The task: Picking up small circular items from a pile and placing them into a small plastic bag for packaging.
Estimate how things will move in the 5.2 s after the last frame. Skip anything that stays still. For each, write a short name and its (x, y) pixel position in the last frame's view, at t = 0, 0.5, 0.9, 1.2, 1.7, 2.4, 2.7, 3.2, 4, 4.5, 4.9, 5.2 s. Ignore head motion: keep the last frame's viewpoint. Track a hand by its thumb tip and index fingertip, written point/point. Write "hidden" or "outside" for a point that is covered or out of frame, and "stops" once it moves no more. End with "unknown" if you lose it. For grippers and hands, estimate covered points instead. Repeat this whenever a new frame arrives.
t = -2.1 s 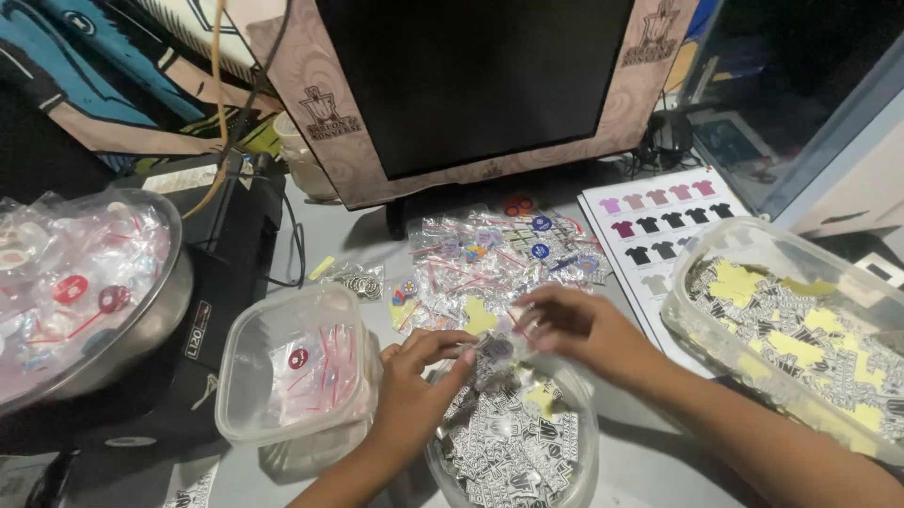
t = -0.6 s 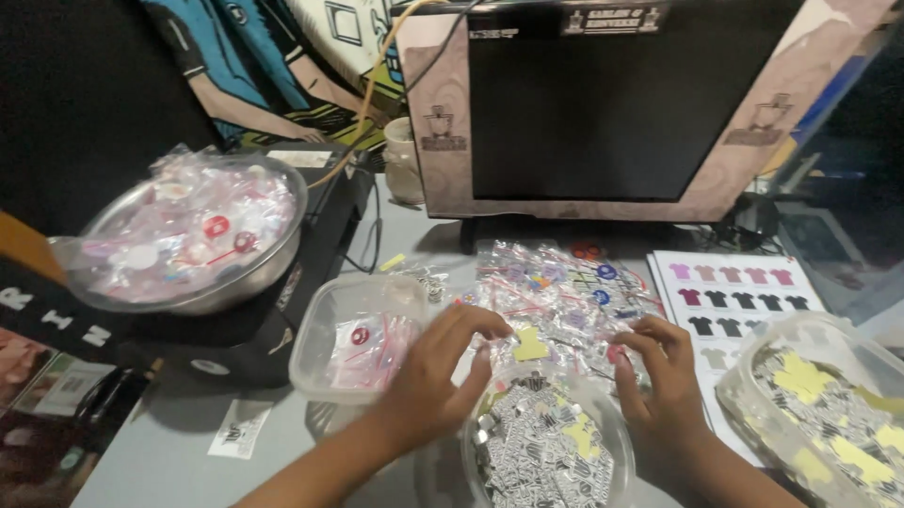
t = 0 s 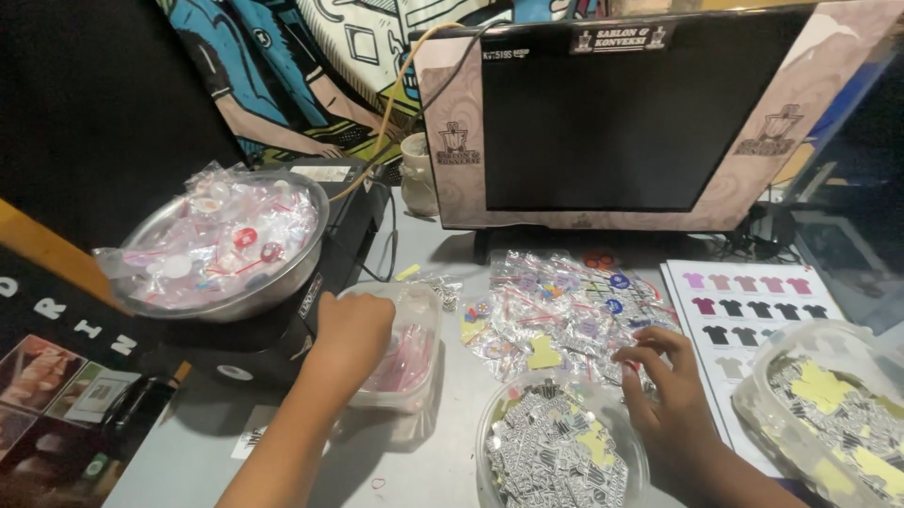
small zip bag with dark red badge: (449, 346) (528, 348) (547, 345) (578, 368) (588, 376) (572, 373) (573, 383) (534, 363) (533, 368) (540, 377) stops
black-and-white logo sticker: hidden hidden hidden hidden hidden hidden hidden hidden (564, 384) (585, 377) (591, 369) (579, 377)
left hand: (353, 334)/(371, 341) (529, 354)/(543, 349) (535, 330)/(550, 326) (576, 360)/(581, 349) (602, 406)/(598, 343) (593, 402)/(587, 360) (593, 405)/(587, 362) (562, 376)/(555, 348) (559, 385)/(551, 353) (567, 406)/(561, 363) stops
right hand: (626, 374)/(614, 366) (607, 373)/(604, 359) (614, 354)/(601, 349) (605, 370)/(599, 371) (607, 369)/(606, 380) (614, 384)/(595, 380) (599, 402)/(582, 370) (556, 433)/(562, 415) (588, 396)/(561, 383) (593, 382)/(594, 371) (603, 377)/(605, 354) (588, 382)/(585, 369)

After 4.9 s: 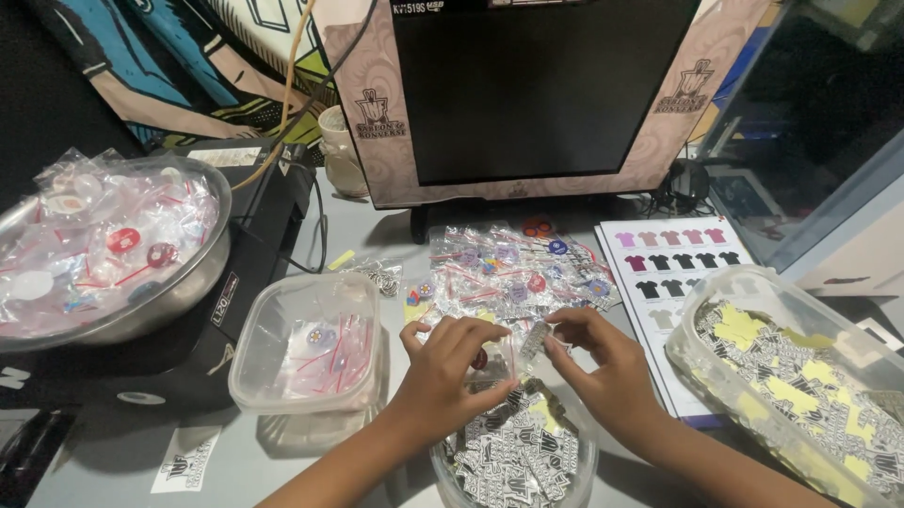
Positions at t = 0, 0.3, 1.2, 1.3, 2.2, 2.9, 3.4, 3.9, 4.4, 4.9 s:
small zip bag with dark red badge: (489, 358) (490, 360) (498, 363) (497, 363) (518, 378) (521, 379) (473, 339) (477, 346) (477, 347) (488, 359)
black-and-white logo sticker: (534, 341) (522, 352) (521, 360) (521, 361) (524, 376) hidden hidden hidden hidden hidden
left hand: (515, 384)/(507, 339) (515, 383)/(507, 337) (520, 391)/(516, 343) (521, 393)/(518, 345) (537, 400)/(524, 354) (541, 408)/(527, 362) (503, 358)/(489, 312) (508, 365)/(495, 329) (506, 364)/(495, 330) (517, 380)/(508, 336)
right hand: (545, 348)/(546, 325) (531, 355)/(527, 342) (535, 361)/(533, 336) (534, 361)/(534, 336) (531, 376)/(535, 371) (524, 375)/(546, 378) (501, 438)/(496, 410) (510, 421)/(517, 415) (510, 419)/(504, 383) (535, 347)/(536, 344)

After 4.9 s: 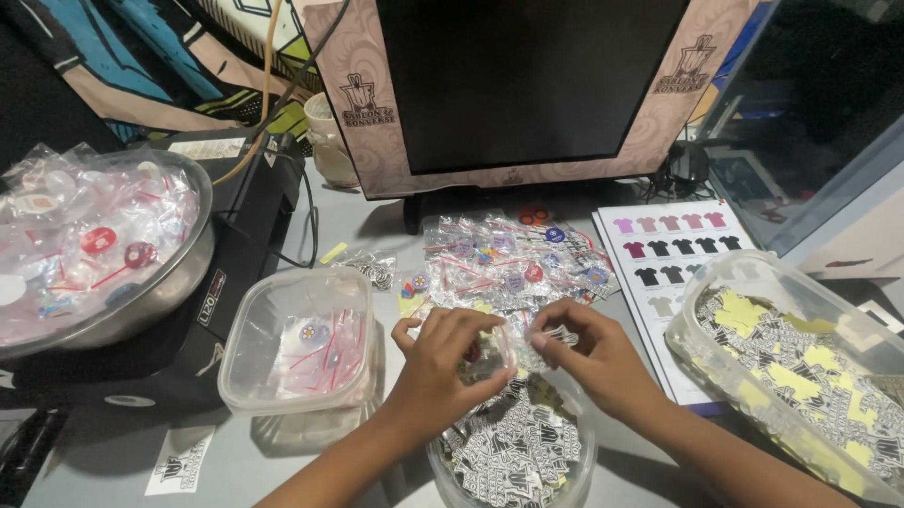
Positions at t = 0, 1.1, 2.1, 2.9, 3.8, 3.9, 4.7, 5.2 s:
small zip bag with dark red badge: (483, 354) (513, 376) (514, 372) (504, 354) (506, 361) (506, 362) (516, 370) (508, 355)
black-and-white logo sticker: (528, 346) (523, 372) (521, 369) hidden hidden hidden hidden hidden
left hand: (513, 375)/(503, 330) (539, 398)/(518, 346) (547, 404)/(516, 339) (504, 356)/(506, 338) (509, 362)/(508, 345) (511, 362)/(506, 345) (512, 364)/(515, 350) (522, 381)/(508, 315)
right hand: (532, 341)/(532, 337) (520, 356)/(530, 360) (520, 377)/(533, 367) (528, 354)/(535, 357) (523, 364)/(538, 363) (523, 371)/(536, 365) (530, 374)/(540, 369) (527, 362)/(522, 360)

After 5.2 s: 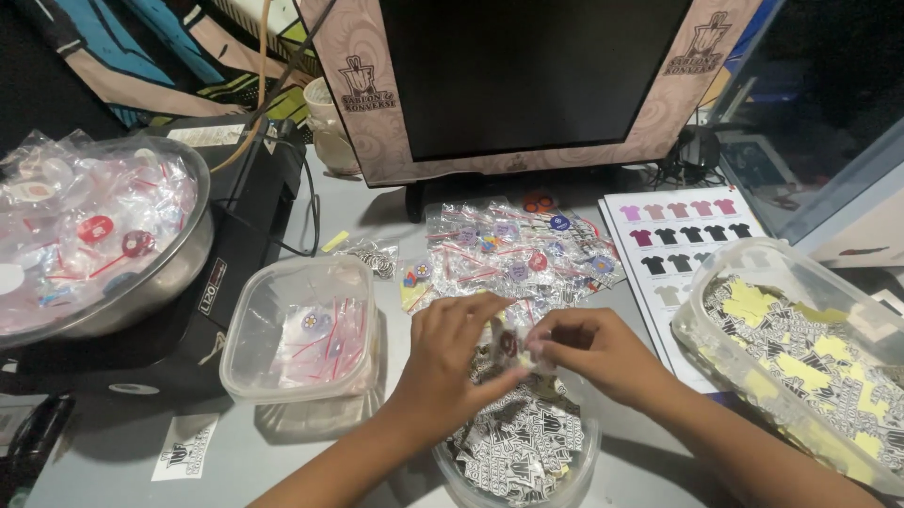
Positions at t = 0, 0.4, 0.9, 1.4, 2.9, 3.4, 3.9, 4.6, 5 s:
small zip bag with dark red badge: (510, 346) (499, 348) (488, 349) (486, 346) (528, 377) (516, 359) (522, 367) (514, 361) (514, 358)
black-and-white logo sticker: hidden hidden hidden (530, 341) (538, 369) hidden hidden hidden hidden
left hand: (525, 373)/(510, 306) (525, 369)/(503, 325) (517, 364)/(497, 324) (518, 362)/(499, 325) (547, 392)/(532, 347) (507, 355)/(516, 334) (520, 355)/(520, 354) (510, 349)/(516, 339) (510, 347)/(508, 343)
right hand: (530, 353)/(524, 351) (536, 338)/(526, 340) (522, 422)/(535, 380) (541, 337)/(545, 340) (547, 370)/(538, 364) (523, 352)/(543, 358) (525, 353)/(541, 353) (531, 366)/(543, 368) (535, 350)/(527, 351)

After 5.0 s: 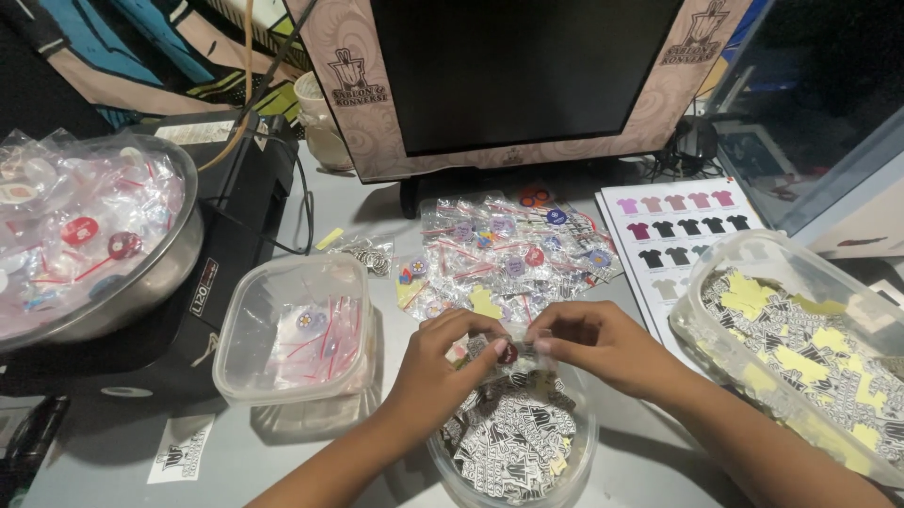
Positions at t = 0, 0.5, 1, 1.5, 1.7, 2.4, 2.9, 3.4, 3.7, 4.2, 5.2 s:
small zip bag with dark red badge: (511, 356) (514, 354) (519, 343) (522, 345) (523, 350) (517, 345) (522, 339) (552, 285) (527, 282) stops
small zip bag with multicolored badge: (305, 322) (305, 322) (305, 322) (305, 322) (305, 322) (305, 322) (305, 322) (305, 322) (305, 322) (305, 322) (421, 345)
left hand: (506, 345)/(504, 341) (512, 355)/(509, 322) (497, 343)/(496, 304) (501, 341)/(503, 309) (501, 345)/(507, 312) (494, 337)/(501, 320) (496, 337)/(501, 323) (469, 314)/(472, 299) (461, 309)/(467, 299) (454, 331)/(465, 320) (325, 307)/(303, 303)
right hand: (532, 347)/(524, 348) (532, 347)/(538, 346) (536, 335)/(544, 340) (536, 331)/(540, 338) (534, 333)/(547, 346) (535, 336)/(540, 342) (549, 322)/(544, 335) (592, 274)/(579, 265) (558, 282)/(563, 241) (572, 283)/(576, 243) (566, 298)/(567, 279)

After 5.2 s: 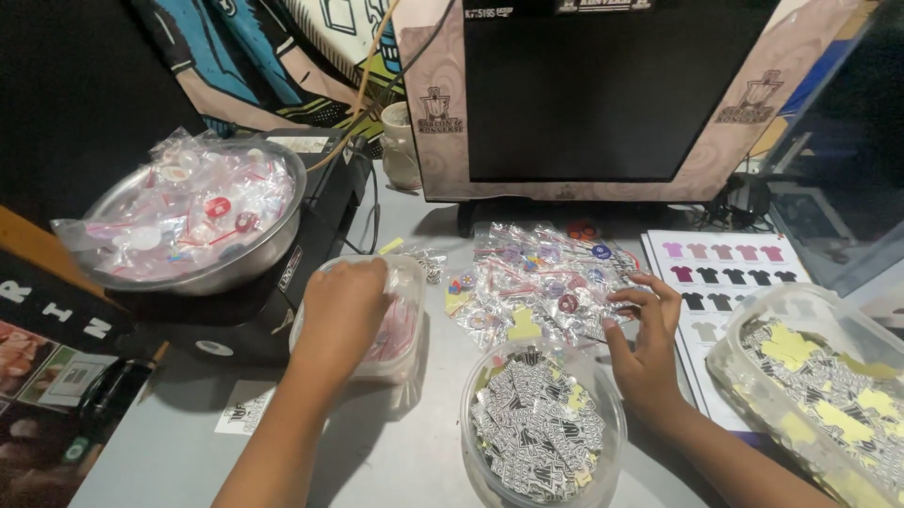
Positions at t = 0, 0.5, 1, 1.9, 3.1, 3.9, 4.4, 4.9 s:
small zip bag with multicolored badge: (472, 341) (539, 361) (544, 379) (541, 377) (536, 374) (523, 358) stops
black-and-white logo sticker: hidden hidden hidden hidden hidden hidden (560, 374) (584, 332)
left hand: (388, 300)/(371, 293) (551, 383)/(551, 340) (547, 377)/(542, 375) (561, 404)/(548, 353) (559, 398)/(544, 355) (548, 382)/(533, 340) (548, 378)/(529, 333) (550, 385)/(534, 336)
right hand: (607, 319)/(609, 302) (575, 371)/(575, 374) (568, 362)/(567, 381) (564, 366)/(569, 380) (575, 380)/(551, 383) (543, 394)/(553, 378) (559, 378)/(560, 374) (585, 349)/(592, 354)

